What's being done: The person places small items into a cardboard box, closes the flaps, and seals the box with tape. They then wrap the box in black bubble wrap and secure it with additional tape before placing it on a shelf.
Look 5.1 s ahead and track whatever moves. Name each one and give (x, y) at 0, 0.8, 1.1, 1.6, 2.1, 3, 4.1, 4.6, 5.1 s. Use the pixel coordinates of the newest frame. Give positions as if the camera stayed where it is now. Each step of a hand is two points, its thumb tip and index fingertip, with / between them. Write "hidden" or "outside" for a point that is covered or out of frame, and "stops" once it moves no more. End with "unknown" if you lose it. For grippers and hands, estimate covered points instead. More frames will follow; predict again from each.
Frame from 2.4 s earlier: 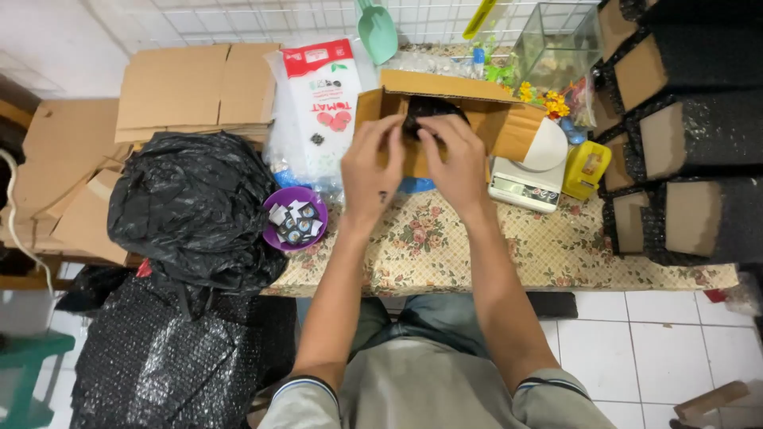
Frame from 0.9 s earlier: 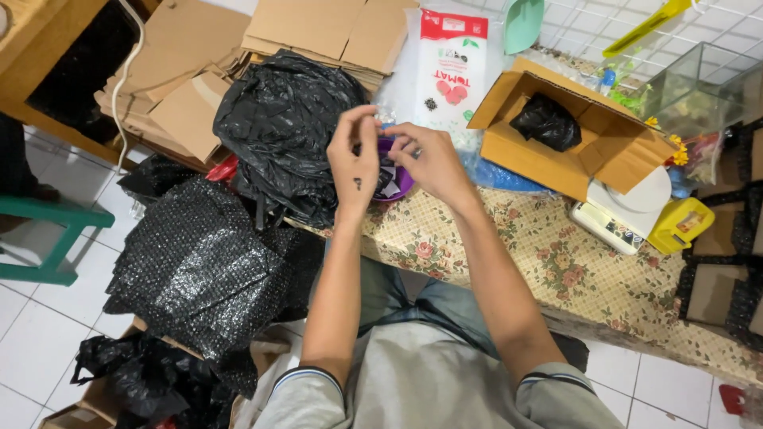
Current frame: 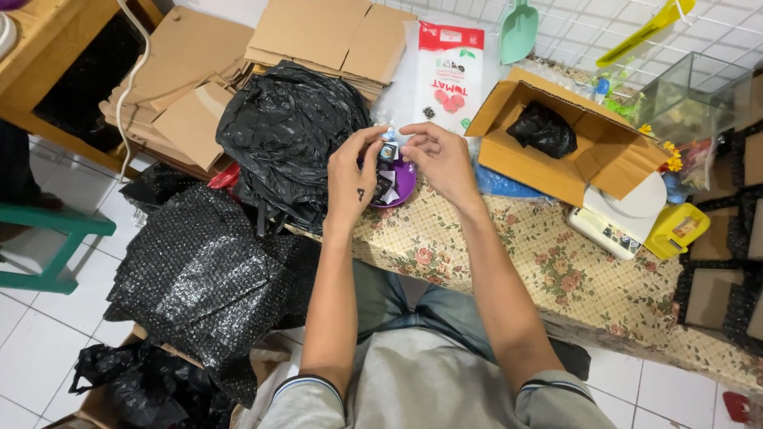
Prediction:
brown cardboard box: (556, 138) (556, 138) (556, 138) (556, 138) (556, 138) (556, 138) (576, 125) (579, 119) (579, 113)
small black sticker: (389, 149) (402, 130) (430, 126) (528, 136) (570, 141) (565, 137) (568, 135) (568, 135) hidden
left hand: (376, 140)/(389, 127) (389, 131)/(392, 122) (420, 123)/(418, 104) (524, 132)/(524, 107) (564, 138)/(574, 122) (557, 129)/(560, 127) (562, 190)/(562, 126) (548, 147)/(542, 139) (559, 134)/(552, 93)
right hand: (404, 152)/(401, 132) (420, 136)/(420, 131) (439, 138)/(438, 130) (538, 134)/(556, 118) (578, 142)/(583, 129) (574, 142)/(575, 134) (643, 134)/(646, 124) (613, 150)/(629, 135) (590, 145)/(636, 126)

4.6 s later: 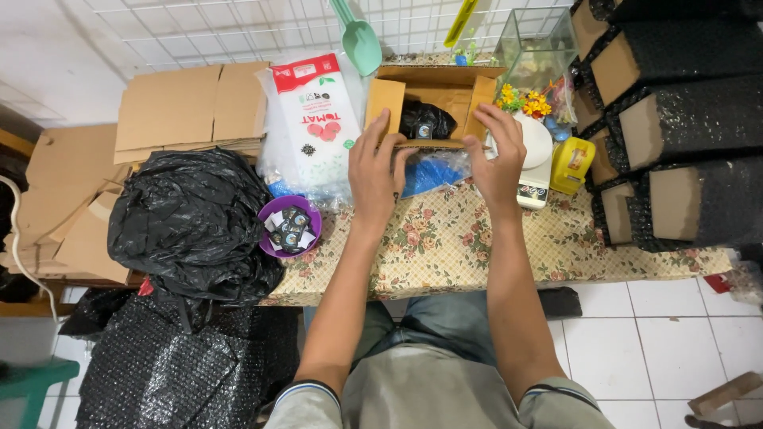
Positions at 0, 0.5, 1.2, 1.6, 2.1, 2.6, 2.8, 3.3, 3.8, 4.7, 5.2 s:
brown cardboard box: (433, 110) (432, 104) (432, 89) (427, 99) (424, 100) (424, 107) stops
left hand: (413, 147)/(406, 142) (416, 132)/(393, 99) (430, 84)/(386, 21) (415, 99)/(406, 74) (400, 99)/(392, 75) (418, 109)/(402, 82) (432, 122)/(411, 86) (436, 122)/(444, 103) (546, 158)/(558, 154) (588, 163)/(594, 152) (596, 168)/(610, 162)
right hand: (462, 132)/(473, 111) (449, 131)/(475, 101) (451, 99)/(471, 82) (450, 96)/(458, 73) (450, 103)/(464, 79) (454, 105)/(459, 94) (435, 113)/(445, 83) (485, 115)/(485, 102) (565, 160)/(575, 156) (579, 170)/(580, 174) (584, 181)/(575, 184)

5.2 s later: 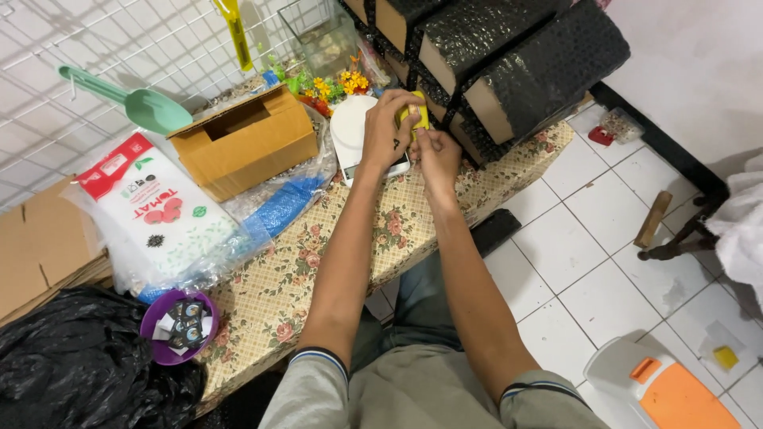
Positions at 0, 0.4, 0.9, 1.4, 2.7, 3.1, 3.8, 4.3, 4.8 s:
strip of clear tape: hidden hidden hidden hidden (411, 136) (411, 142) (304, 142) (219, 161) (194, 167)
left hand: (418, 114)/(424, 104) (421, 114)/(432, 104) (413, 107)/(420, 99) (416, 109)/(418, 101) (402, 114)/(407, 108) (397, 119)/(404, 114) (285, 137)/(297, 123) (212, 161)/(169, 136) (175, 172)/(138, 166)
right hand: (418, 129)/(416, 135) (421, 134)/(418, 139) (420, 130)/(414, 135) (421, 131)/(417, 134) (421, 137)/(418, 139) (417, 140)/(413, 144) (321, 146)/(313, 140) (233, 158)/(225, 156) (204, 163)/(192, 146)

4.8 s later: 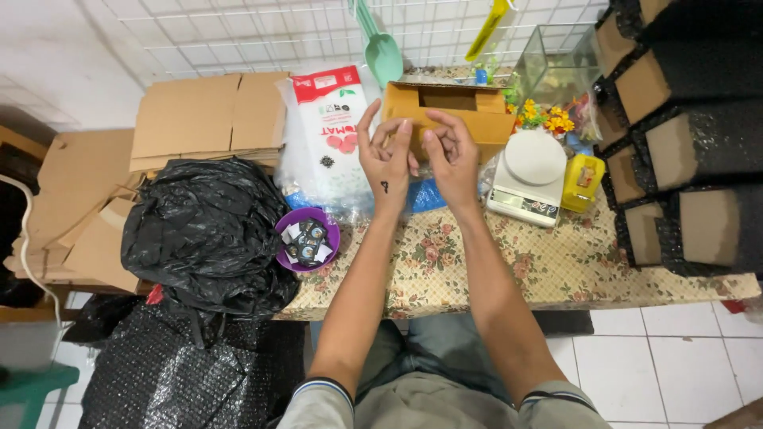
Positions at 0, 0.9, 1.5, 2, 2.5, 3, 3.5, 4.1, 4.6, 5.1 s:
strip of clear tape: (418, 129) hidden hidden hidden hidden hidden (459, 128) stops
left hand: (404, 125)/(375, 103) (421, 82)/(416, 61) (409, 100)/(416, 91) (413, 107)/(423, 99) (458, 111)/(459, 96) (444, 115)/(456, 101) (447, 128)/(457, 118) (454, 122)/(453, 126) (446, 120)/(462, 105) (448, 119)/(457, 113)
right hand: (429, 130)/(429, 111) (492, 126)/(506, 123) (493, 121)/(520, 105) (452, 133)/(483, 88) (476, 121)/(500, 94) (479, 121)/(492, 109) (462, 124)/(460, 132) (463, 120)/(462, 124) (463, 130)/(467, 134) (463, 131)/(464, 134)

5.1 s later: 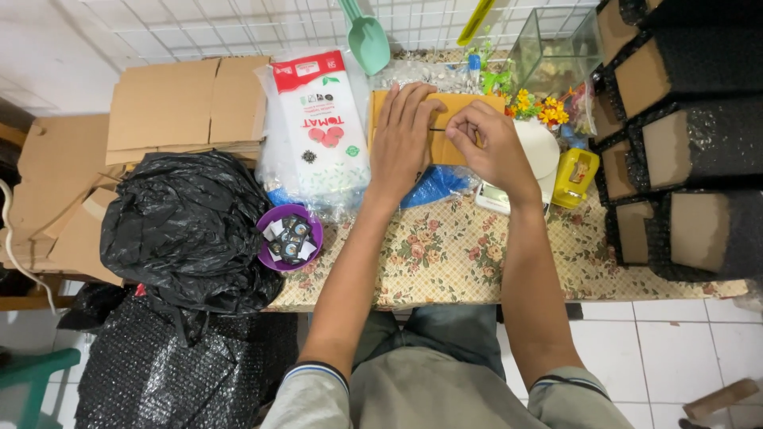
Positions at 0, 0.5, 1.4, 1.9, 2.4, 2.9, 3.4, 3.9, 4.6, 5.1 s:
brown cardboard box: (436, 127) (435, 128) (436, 128) (436, 127) (435, 122) (424, 111) (432, 107) (432, 99) stops
left hand: (431, 116)/(442, 110) (438, 130)/(442, 114) (437, 130)/(443, 115) (427, 127)/(446, 109) (429, 117)/(437, 101) (404, 129)/(395, 108) (391, 128)/(392, 105) (296, 223)/(308, 214) (119, 412)/(109, 401) (145, 409)/(130, 403)
right hand: (447, 129)/(449, 132) (448, 125)/(448, 129) (453, 125)/(461, 116) (460, 134)/(455, 122) (480, 127)/(508, 93) (437, 155)/(497, 98) (460, 135)/(472, 111) (347, 214)/(336, 211) (155, 397)/(127, 380) (142, 401)/(116, 404)

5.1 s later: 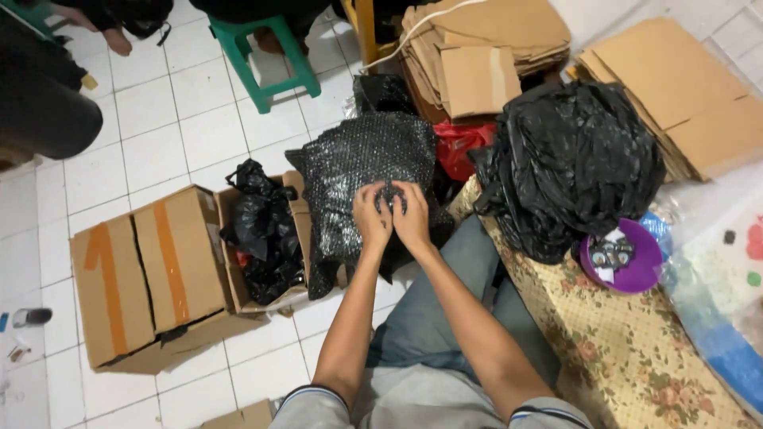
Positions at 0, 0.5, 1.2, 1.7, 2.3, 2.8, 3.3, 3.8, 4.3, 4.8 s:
black bubble wrap sheet: (376, 167) (387, 163) (376, 154) (392, 169) (455, 196) (522, 189) (692, 284) outside outside outside
left hand: (381, 198)/(384, 185) (365, 180)/(367, 176) (397, 207)/(395, 188) (380, 209)/(378, 189) (381, 141)/(408, 132) (457, 182)/(462, 140) (643, 195)/(649, 146) outside outside outside
right hand: (397, 197)/(392, 180) (425, 195)/(423, 174) (415, 190)/(420, 183) (428, 159)/(429, 157) (520, 187)/(515, 164) (593, 192)/(611, 181) outside outside outside outside

